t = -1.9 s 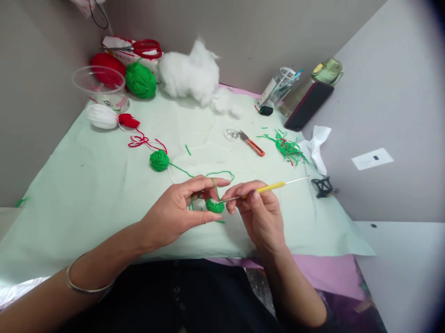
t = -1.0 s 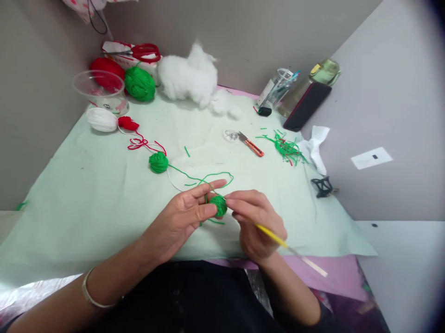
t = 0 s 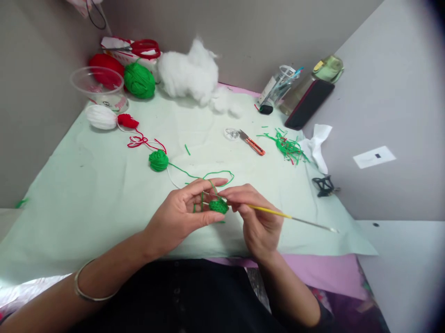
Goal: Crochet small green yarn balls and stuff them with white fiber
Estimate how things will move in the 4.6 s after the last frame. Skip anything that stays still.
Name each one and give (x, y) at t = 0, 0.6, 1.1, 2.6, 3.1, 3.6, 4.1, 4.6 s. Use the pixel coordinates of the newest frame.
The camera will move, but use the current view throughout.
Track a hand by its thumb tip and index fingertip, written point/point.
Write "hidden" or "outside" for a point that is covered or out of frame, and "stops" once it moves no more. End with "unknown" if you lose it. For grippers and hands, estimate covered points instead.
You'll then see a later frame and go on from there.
yellow-handled crochet hook: (265, 210) (266, 193) (262, 185) hidden (276, 200) (263, 176) (231, 148) (225, 147)
small green crocheted ball with white stuffing: (218, 205) (214, 208) (216, 207) (221, 204) (208, 206) (218, 188) (206, 160) (205, 160)
left hand: (228, 215)/(228, 181) (221, 216)/(229, 195) (224, 216)/(232, 194) (224, 199)/(230, 179) (213, 196)/(228, 186) (228, 195)/(228, 162) (210, 165)/(220, 142) (204, 155)/(215, 152)
right hand: (240, 203)/(228, 199) (245, 200)/(231, 202) (250, 189)/(237, 196) unknown

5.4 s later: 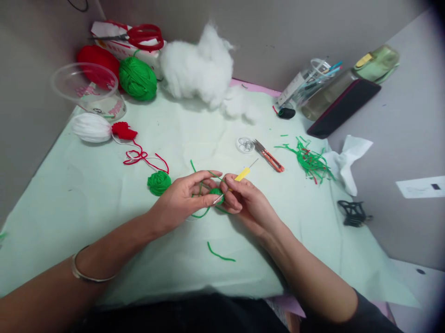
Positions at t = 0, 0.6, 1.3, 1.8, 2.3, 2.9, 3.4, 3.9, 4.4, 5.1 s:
yellow-handled crochet hook: (239, 178) (235, 180) (247, 184) (262, 261) (283, 310) (305, 324) (307, 327) outside outside outside
small green crocheted ball with white stuffing: (216, 196) (212, 190) (213, 190) (222, 232) (231, 272) (226, 256) (234, 269) (236, 274) (236, 289) (241, 294)
left hand: (223, 196)/(224, 176) (211, 193)/(221, 183) (215, 193)/(220, 165) (232, 219)/(223, 169) (237, 281)/(228, 203) (226, 257)/(219, 196) (236, 283)/(233, 212) (240, 284)/(240, 218) (233, 280)/(240, 223) (243, 298)/(239, 231)
right hand: (225, 176)/(227, 193) (221, 179)/(224, 195) (228, 179)/(222, 195) (224, 238)/(215, 230) (237, 280)/(237, 275) (258, 271)/(251, 280) (259, 274)/(258, 285) (261, 281)/(265, 306) (263, 291)/(266, 307) (258, 277)/(261, 301)

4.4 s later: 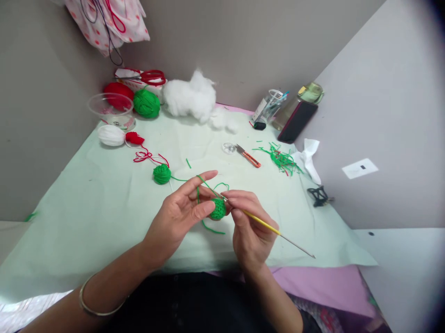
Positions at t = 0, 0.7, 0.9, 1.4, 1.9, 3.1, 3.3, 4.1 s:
yellow-handled crochet hook: (259, 220) (258, 221) (258, 223) (258, 214) (260, 213) (232, 256) (233, 254) (238, 246)
left hand: (214, 200)/(218, 173) (221, 213)/(218, 177) (226, 216)/(220, 180) (224, 218)/(215, 170) (220, 215)/(212, 166) (219, 209)/(212, 177) (221, 209)/(217, 178) (222, 211)/(220, 184)
right hand: (233, 209)/(230, 203) (231, 206)/(228, 202) (232, 205)/(229, 201) (233, 207)/(231, 202) (238, 206)/(232, 202) (218, 222)/(212, 218) unknown

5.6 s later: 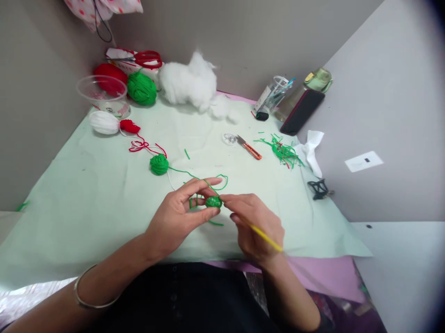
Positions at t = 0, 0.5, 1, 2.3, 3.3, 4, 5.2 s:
yellow-handled crochet hook: (262, 235) (274, 215) hidden (266, 192) (271, 217) (253, 235) (263, 192)
small green crocheted ball with white stuffing: (213, 203) (212, 201) (218, 206) (214, 210) (216, 205) (220, 210) (215, 211)
left hand: (222, 206)/(223, 181) (219, 204)/(221, 179) (224, 205)/(223, 180) (221, 217)/(231, 190) (218, 202)/(222, 180) (226, 210)/(225, 186) (224, 217)/(224, 191)
right hand: (231, 213)/(220, 203) (246, 207)/(236, 201) unknown

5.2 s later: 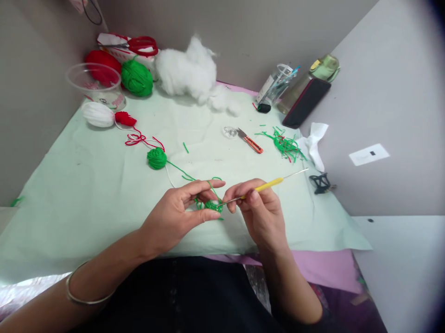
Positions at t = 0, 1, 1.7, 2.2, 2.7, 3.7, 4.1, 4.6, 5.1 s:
yellow-handled crochet hook: (264, 186) hidden (271, 197) (272, 197) (270, 194) (289, 193) (278, 199) (276, 201) (259, 209)
left hand: (223, 212)/(224, 185) (221, 201)/(227, 184) (211, 191)/(229, 192) (218, 196)/(239, 195) (219, 202)/(230, 188) (220, 203)/(223, 189) (219, 199)/(224, 192) (219, 202)/(223, 193) (223, 210)/(224, 187)

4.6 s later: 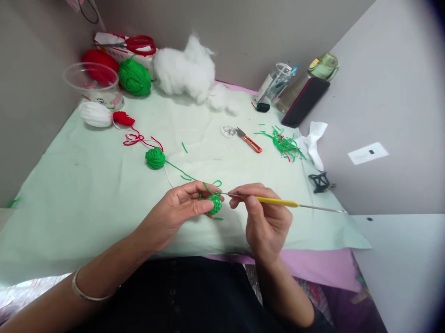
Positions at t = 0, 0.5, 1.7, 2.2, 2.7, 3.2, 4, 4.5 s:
yellow-handled crochet hook: (274, 201) (257, 209) (260, 215) (267, 213) (269, 212) (265, 236) (270, 197) (262, 209)
left hand: (217, 202)/(221, 193) (222, 210)/(223, 187) (222, 214)/(220, 188) (221, 212)/(222, 192) (220, 217)/(220, 192) (219, 211)/(215, 198) (220, 214)/(217, 185) (220, 214)/(212, 170)
right hand: (248, 195)/(239, 193) (231, 206)/(222, 201) (231, 212)/(218, 207) (235, 212)/(225, 206) (243, 210)/(228, 207) (229, 221)/(220, 214) (252, 197)/(238, 200) (232, 207)/(224, 205)

